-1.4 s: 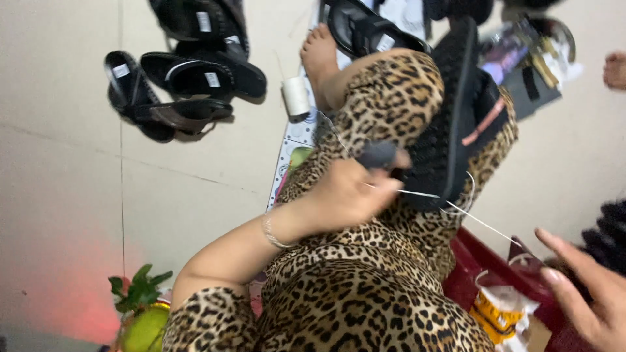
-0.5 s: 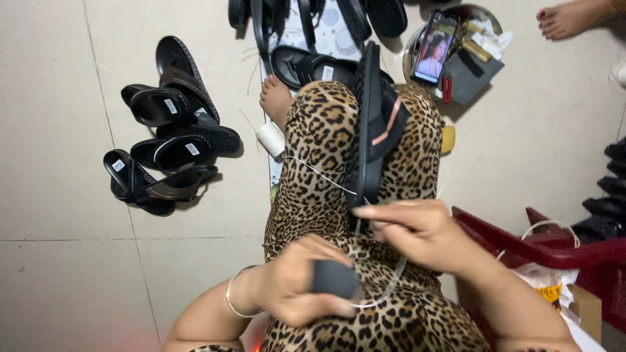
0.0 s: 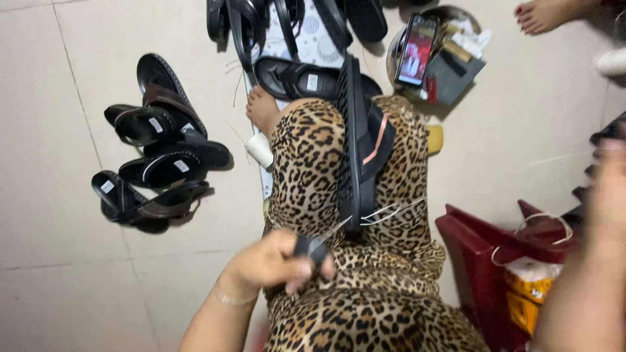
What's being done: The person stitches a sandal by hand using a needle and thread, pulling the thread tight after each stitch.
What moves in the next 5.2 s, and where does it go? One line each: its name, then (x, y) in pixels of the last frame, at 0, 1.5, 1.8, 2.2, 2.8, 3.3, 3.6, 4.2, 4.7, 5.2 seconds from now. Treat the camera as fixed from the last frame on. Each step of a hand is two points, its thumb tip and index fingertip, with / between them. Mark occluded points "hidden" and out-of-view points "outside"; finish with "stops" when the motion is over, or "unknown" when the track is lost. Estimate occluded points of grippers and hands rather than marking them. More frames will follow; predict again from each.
black sandal with pink stripe: (361, 143) (372, 134) (355, 133) (346, 146) (370, 132) (359, 135) (353, 139) (345, 145) (349, 149) (349, 149)
stitching awl needle: hidden hidden (397, 210) (498, 230) (442, 230) (431, 227) (424, 220) (445, 194) (422, 189) (402, 199)
white thread: (372, 215) (361, 213) (368, 209) (406, 212) (396, 212) (378, 208) (376, 213) (380, 203) (359, 210) (353, 208)
left hand: (313, 268)/(331, 270) (376, 229)/(356, 176) (327, 237)/(351, 229) (348, 231)/(340, 216) (387, 225)/(367, 171) (375, 221)/(358, 169) (373, 227)/(346, 182) (371, 228)/(338, 186) (369, 221)/(353, 242) (367, 247)/(339, 255)
right hand: (610, 145)/(617, 129) (384, 219)/(390, 214) (395, 224)/(393, 199) (509, 246)/(490, 211) (419, 236)/(416, 226) (402, 232)/(398, 215) (401, 240)/(396, 211) (416, 205)/(414, 215) (398, 192)/(389, 176) (374, 200)/(368, 202)

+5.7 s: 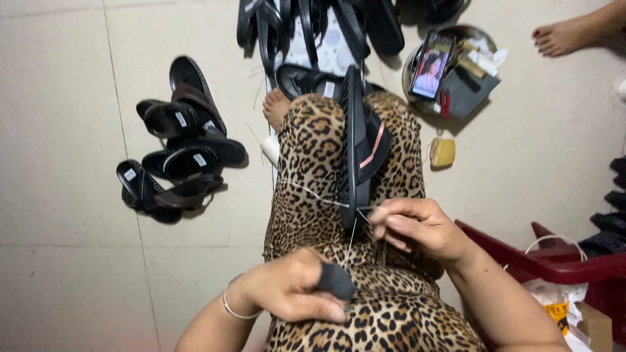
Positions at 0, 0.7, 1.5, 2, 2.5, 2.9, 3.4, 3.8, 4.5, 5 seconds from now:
black sandal with pink stripe: (360, 147) (360, 147) (360, 147) (360, 152) (358, 150) (335, 160) (339, 166) (349, 158) (372, 152) (387, 154)
stitching awl needle: (368, 219) (411, 205) (460, 188) (408, 225) (394, 224) (384, 224) hidden hidden hidden hidden
white thread: (352, 215) (365, 221) (356, 236) (368, 230) (368, 230) (353, 222) (403, 215) (386, 229) (380, 213) (369, 228)
left hand: (346, 318)/(311, 304) (308, 221)/(330, 223) (233, 155)/(231, 149) (363, 247)/(351, 189) (368, 243)/(344, 184) (312, 239)/(331, 234) (348, 245)/(340, 191) (372, 245)/(344, 198) (373, 240)/(354, 183) (314, 206)/(333, 206)
right hand: (390, 220)/(372, 220) (541, 154)/(512, 149) (455, 190)/(457, 154) (413, 242)/(381, 223) (384, 235)/(380, 229) (392, 234)/(382, 208) (488, 203)/(476, 198) (430, 264)/(427, 238) (424, 201)/(428, 191) (457, 212)/(447, 188)

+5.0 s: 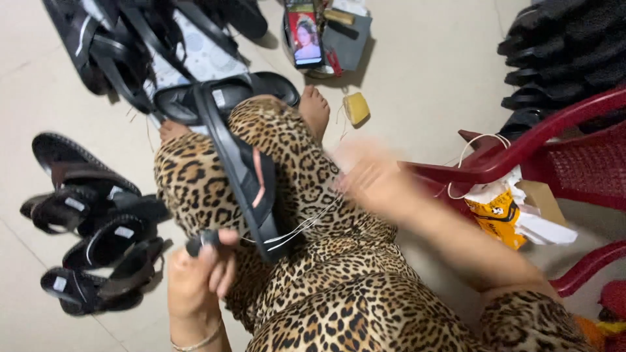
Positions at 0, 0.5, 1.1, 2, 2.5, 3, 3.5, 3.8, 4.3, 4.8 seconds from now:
black sandal with pink stripe: (245, 174) (245, 174) (222, 176) (240, 182) (240, 182) (240, 182) (240, 182) (240, 182) (240, 182) (238, 175)
stitching awl needle: hidden hidden (300, 216) (316, 198) (325, 187) hidden hidden hidden (363, 143) (306, 216)
white thread: (289, 234) (248, 241) (273, 236) (288, 227) (280, 227) (258, 265) (280, 234) (252, 244) (290, 231) (274, 238)
left hand: (212, 249)/(235, 237) (75, 226)/(96, 230) (269, 257)/(253, 267) (237, 240)/(228, 231) (300, 266)/(293, 282) (262, 337)/(266, 335) (260, 291)/(267, 299) (114, 219)/(145, 194) (104, 235)/(110, 251) (275, 259)/(254, 285)
right hand: (368, 173)/(352, 153) (269, 224)/(284, 239) (312, 228)/(279, 227) (378, 208)/(342, 193) (302, 198)/(303, 196) (273, 265)/(258, 263) (464, 77)/(473, 58) (306, 254)/(305, 247) (341, 142)/(338, 122) (313, 227)/(279, 227)

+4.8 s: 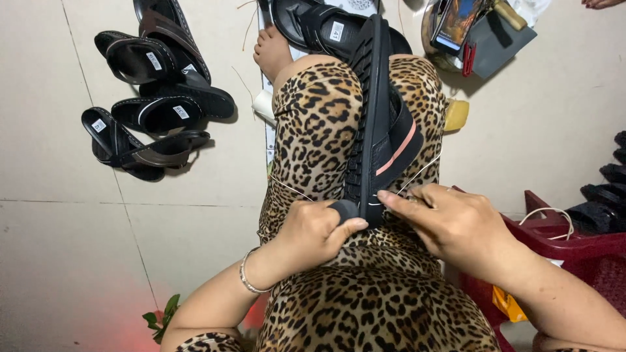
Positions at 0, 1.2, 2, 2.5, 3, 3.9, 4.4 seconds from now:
black sandal with pink stripe: (380, 127) (380, 141) (380, 141) (380, 141) (380, 141) (381, 134) (384, 125)
stitching awl needle: (415, 200) (442, 202) hidden hidden hidden hidden hidden
white thread: (374, 203) (376, 193) (374, 207) (393, 172) (363, 183) (374, 196) (374, 196)
left hand: (363, 223)/(329, 234) (384, 229)/(377, 242) (341, 278)/(340, 270) (322, 188)/(326, 174) (290, 116)/(304, 119) (361, 222)/(356, 149) (377, 223)/(353, 153)
right hand: (410, 213)/(384, 196) (439, 196)/(433, 205) (405, 215)/(384, 218) (585, 122)/(586, 117) (399, 227)/(390, 204) (419, 210)/(397, 189) (415, 212)/(392, 190)

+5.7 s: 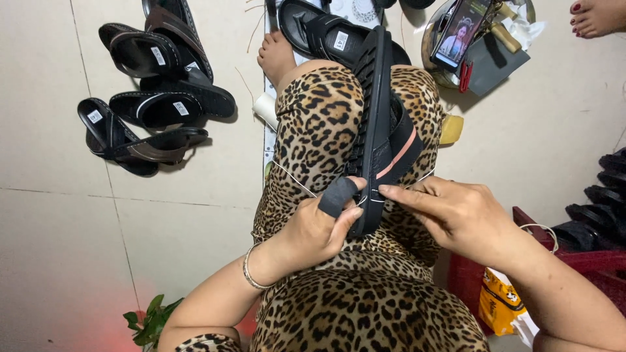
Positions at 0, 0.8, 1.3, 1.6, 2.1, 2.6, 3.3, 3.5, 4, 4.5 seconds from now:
black sandal with pink stripe: (382, 135) (390, 145) (390, 145) (390, 145) (390, 145) (390, 145) (390, 145) (380, 136) (380, 143) (369, 167)
stitching awl needle: hidden hidden hidden hidden hidden (441, 248) (471, 156) (426, 161) (411, 180) (398, 195)
white thread: (370, 199) (387, 196) (370, 191) (375, 233) (367, 204) (376, 197) (385, 182) (396, 211) stops
left hand: (356, 212)/(359, 183) (339, 187)/(339, 155) (394, 234)/(383, 244) (351, 246)/(347, 251) (313, 241)/(290, 240) (215, 82)/(243, 71) (268, 136)/(262, 107) (373, 208)/(347, 143) (375, 211)/(330, 138) (374, 227)/(344, 162)
right hand: (421, 206)/(387, 191) (473, 230)/(445, 196) (421, 206)/(413, 213) (376, 215)/(367, 205) (618, 155)/outside (430, 270)/(415, 267) (449, 137)/(454, 113) (397, 149)/(407, 121) (400, 197)/(406, 169) (371, 192)/(370, 170)

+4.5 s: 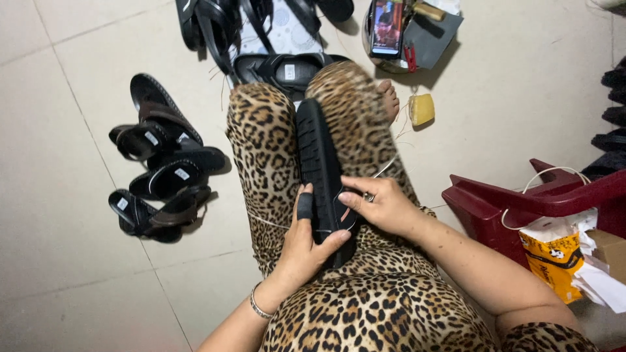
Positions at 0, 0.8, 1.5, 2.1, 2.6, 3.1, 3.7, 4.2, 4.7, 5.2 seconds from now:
stitching awl needle: (368, 197) (376, 215) (384, 232) (352, 237) (367, 234) (383, 232) (359, 241) (338, 250) hidden hidden
white thread: (331, 231) (331, 231) (331, 231) (331, 231) (320, 230) (336, 242) (323, 255) (312, 267) (350, 234) (329, 239)
left hand: (350, 233)/(310, 182) (332, 262)/(314, 193) (344, 265)/(316, 192) (334, 258)/(308, 209) (331, 248)/(334, 229) (361, 267)/(356, 277) (331, 313)/(309, 308) (329, 331)/(301, 324) (297, 244)/(291, 240) (290, 200)/(309, 200)
right hand: (341, 201)/(336, 182) (400, 224)/(380, 199) (387, 248)/(358, 233) (351, 244)/(350, 228) (381, 246)/(366, 228) (365, 241)/(365, 243) (375, 238)/(373, 245) (350, 261)/(339, 261) (543, 108)/(546, 102) (383, 249)/(369, 243)

